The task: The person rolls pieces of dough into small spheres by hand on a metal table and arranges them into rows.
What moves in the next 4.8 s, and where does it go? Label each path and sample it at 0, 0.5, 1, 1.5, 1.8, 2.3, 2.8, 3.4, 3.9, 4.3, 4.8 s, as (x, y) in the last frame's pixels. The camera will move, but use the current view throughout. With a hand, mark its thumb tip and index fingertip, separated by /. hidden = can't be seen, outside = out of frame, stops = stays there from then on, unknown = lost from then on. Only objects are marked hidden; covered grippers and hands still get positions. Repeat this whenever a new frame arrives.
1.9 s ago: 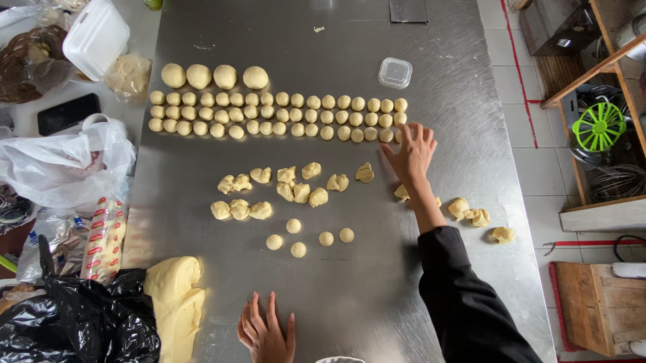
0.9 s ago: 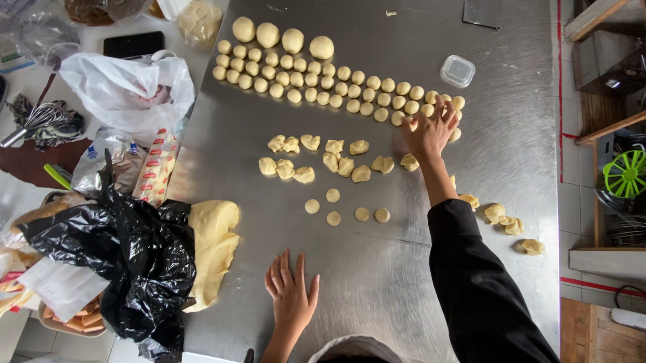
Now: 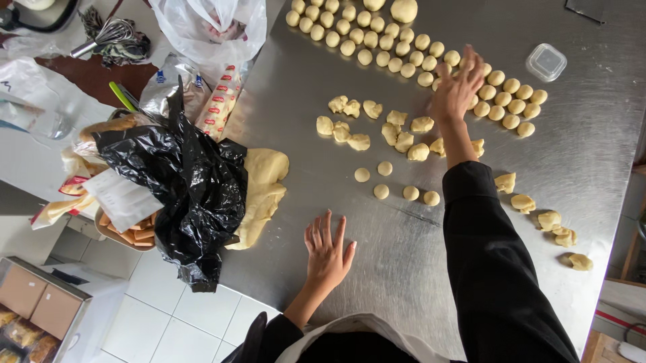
small dough ball: (361, 174) (361, 174) (361, 174) (361, 174) (361, 174) (361, 174) (361, 174) (361, 174) (361, 174) (386, 206) (420, 250)
left hand: (353, 243)/(341, 218) (352, 250)/(342, 222) (350, 253)/(343, 225) (354, 253)/(347, 227) (357, 254)/(351, 230) (363, 258)/(355, 232) (367, 262)/(358, 237) (357, 261)/(352, 236) (353, 260)/(350, 236) (350, 251)/(346, 231) (378, 217)/(373, 192)
right hand: (440, 77)/(441, 76) (411, 75)/(432, 70) (382, 67)/(394, 72) (364, 72)/(361, 56) (346, 83)/(343, 62) (324, 62)/(325, 53) (312, 53)/(306, 33) (353, 67)/(358, 51) (359, 96)/(367, 81) (353, 194)/(352, 180) (417, 244)/(435, 240)

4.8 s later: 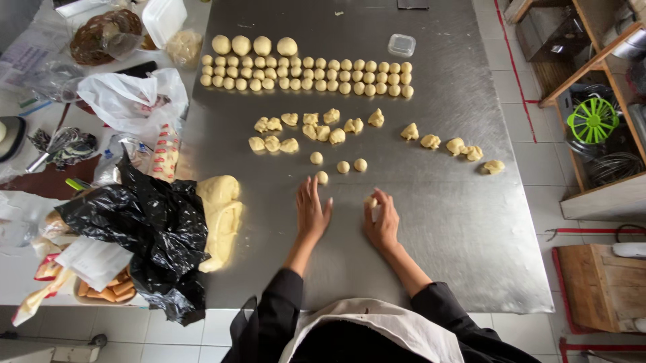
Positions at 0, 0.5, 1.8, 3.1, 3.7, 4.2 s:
small dough ball: (370, 203) (385, 188) (231, 115) hidden hidden (208, 94)
small dough ball: (321, 177) (316, 184) (217, 113) (196, 92) stops
small dough ball: (316, 158) (316, 158) (316, 158) (224, 97) stops
small dough ball: (343, 166) (343, 166) (343, 166) hidden (237, 94) (243, 101)
small dough ball: (360, 164) (360, 164) (360, 164) hidden (245, 98) (252, 98)
left hand: (330, 198)/(314, 177) (323, 186)/(314, 178) (221, 120)/(218, 110) (238, 102)/(232, 92) (238, 111)/(238, 95) (252, 126)/(249, 118)
right hand: (367, 202)/(377, 188) (381, 192)/(384, 176) (236, 123)/(239, 115) (312, 136)/(307, 124) (249, 109)/(245, 91) (265, 125)/(264, 112)

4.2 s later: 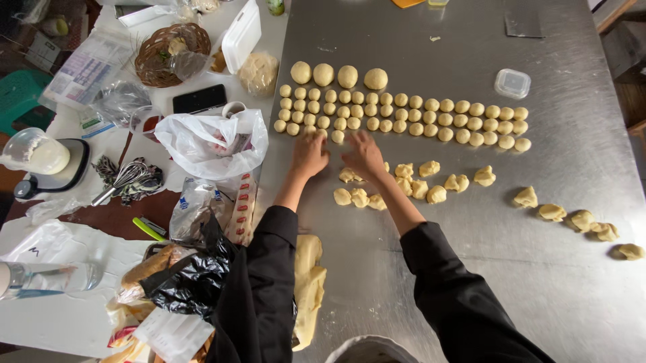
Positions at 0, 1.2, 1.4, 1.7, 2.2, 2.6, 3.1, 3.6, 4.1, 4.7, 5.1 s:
small dough piece: (342, 197) (399, 294) (409, 310) hidden hidden hidden hidden hidden hidden hidden hidden
small dough piece: (346, 174) (476, 284) (498, 303) hidden hidden hidden hidden hidden hidden hidden hidden
left hand: (326, 158)/(324, 149) (444, 295)/(430, 300) (418, 288)/(405, 284) (433, 310)/(427, 307) (414, 298)/(405, 301) (422, 293)/(414, 296) (398, 282)/(392, 285) (392, 255)/(387, 244) (402, 253)/(400, 249) (399, 240)/(399, 236) (403, 250)/(403, 249)
right hand: (342, 161)/(343, 146) (459, 282)/(464, 279) (490, 276)/(500, 273) (465, 294)/(467, 291) (466, 295)/(469, 292) (451, 295)/(451, 289) (456, 292)/(454, 287) (452, 261)/(455, 257) (452, 263)/(456, 255) (429, 248)/(433, 242) (443, 258)/(444, 254)

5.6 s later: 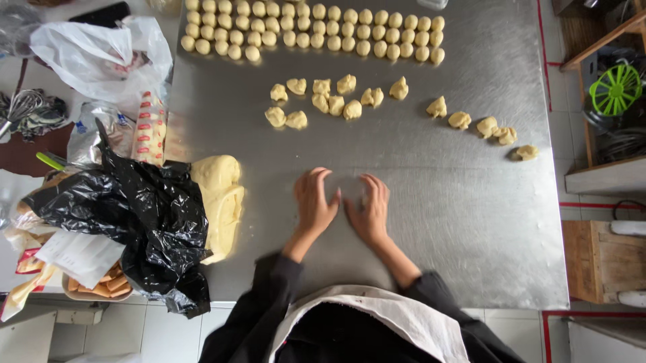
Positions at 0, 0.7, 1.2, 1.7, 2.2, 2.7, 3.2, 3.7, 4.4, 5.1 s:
small dough piece: (296, 120) (291, 114) hidden hidden hidden hidden hidden hidden (313, 208) (311, 138)
small dough piece: (352, 110) (352, 111) hidden hidden hidden hidden hidden hidden (376, 213) hidden
small dough piece: (336, 105) (336, 105) (336, 105) (336, 105) (336, 105) (336, 105) (336, 105) (336, 105) (336, 105) (352, 116)
left hand: (332, 187)/(320, 175) (310, 128)/(307, 107) (324, 183)/(315, 181) (329, 186)/(324, 189) (323, 192)/(320, 198) (307, 198)/(303, 203) (318, 181)/(313, 188) (325, 168)/(321, 175) (325, 204)/(312, 187) (290, 125)/(282, 119)
right hand: (354, 197)/(366, 178) (351, 117)/(355, 105) (376, 181)/(386, 179) (371, 188)/(376, 186) (365, 205)/(367, 203) (369, 212)/(370, 205) (384, 191)/(387, 186) (372, 175)/(372, 171) (368, 212)/(380, 195) (364, 117)/(364, 112)

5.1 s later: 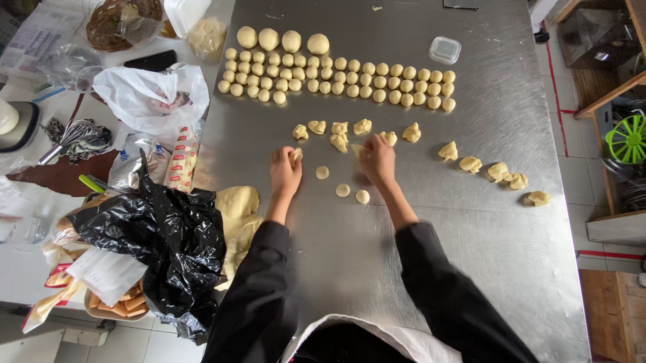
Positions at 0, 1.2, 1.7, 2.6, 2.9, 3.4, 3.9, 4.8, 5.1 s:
small dough piece: (297, 155) hidden hidden hidden hidden hidden (308, 194) (305, 166) (305, 166)
small dough piece: (358, 150) hidden hidden hidden (393, 238) (384, 221) (375, 202) (351, 172) (351, 172)
small dough piece: (300, 132) (300, 132) (300, 132) (300, 132) (300, 132) (300, 132) (300, 132) (317, 243) hidden
small dough piece: (339, 143) (339, 143) (339, 143) (339, 143) (339, 143) (339, 143) (339, 143) (416, 253) hidden
left hand: (300, 157)/(292, 152) (321, 211)/(313, 215) (332, 199)/(326, 208) (329, 199)/(325, 204) (314, 206)/(310, 212) (316, 201)/(312, 205) (314, 198)/(297, 178) (321, 237)/(311, 231) (344, 238)/(339, 235)
right hand: (369, 151)/(369, 147) (396, 220)/(400, 218) (385, 205)/(388, 203) (378, 204)/(381, 202) (397, 219)/(399, 216) (382, 210)/(383, 203) (363, 203)/(371, 188) (410, 244)/(423, 239) (368, 235)/(372, 232)

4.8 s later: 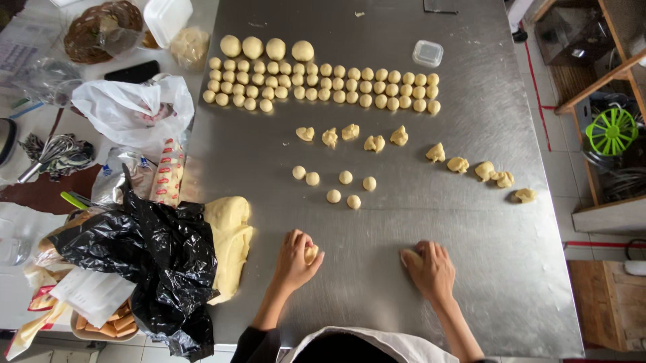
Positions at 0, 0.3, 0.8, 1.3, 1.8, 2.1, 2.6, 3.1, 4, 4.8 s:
small dough piece: (311, 253) hidden hidden hidden hidden hidden hidden hidden (296, 202) (295, 205)
small dough piece: (411, 259) hidden hidden hidden (389, 253) hidden hidden hidden (389, 204) (393, 204)
left hand: (316, 243)/(306, 237) (340, 243)/(335, 240) (339, 246)/(334, 248) (320, 237)/(314, 244) (309, 228)/(303, 234) (337, 234)/(330, 243) (320, 242)/(316, 246) (302, 231)/(296, 223) (301, 210)/(287, 186) (304, 210)/(293, 194)
right hand: (406, 247)/(419, 242) (363, 239)/(368, 236) (372, 246)/(373, 244) (385, 245)/(385, 242) (391, 232)/(392, 229) (363, 239)/(369, 233) (372, 253)/(375, 248) (386, 245)/(390, 239) (377, 211)/(387, 192) (347, 180)/(357, 171)

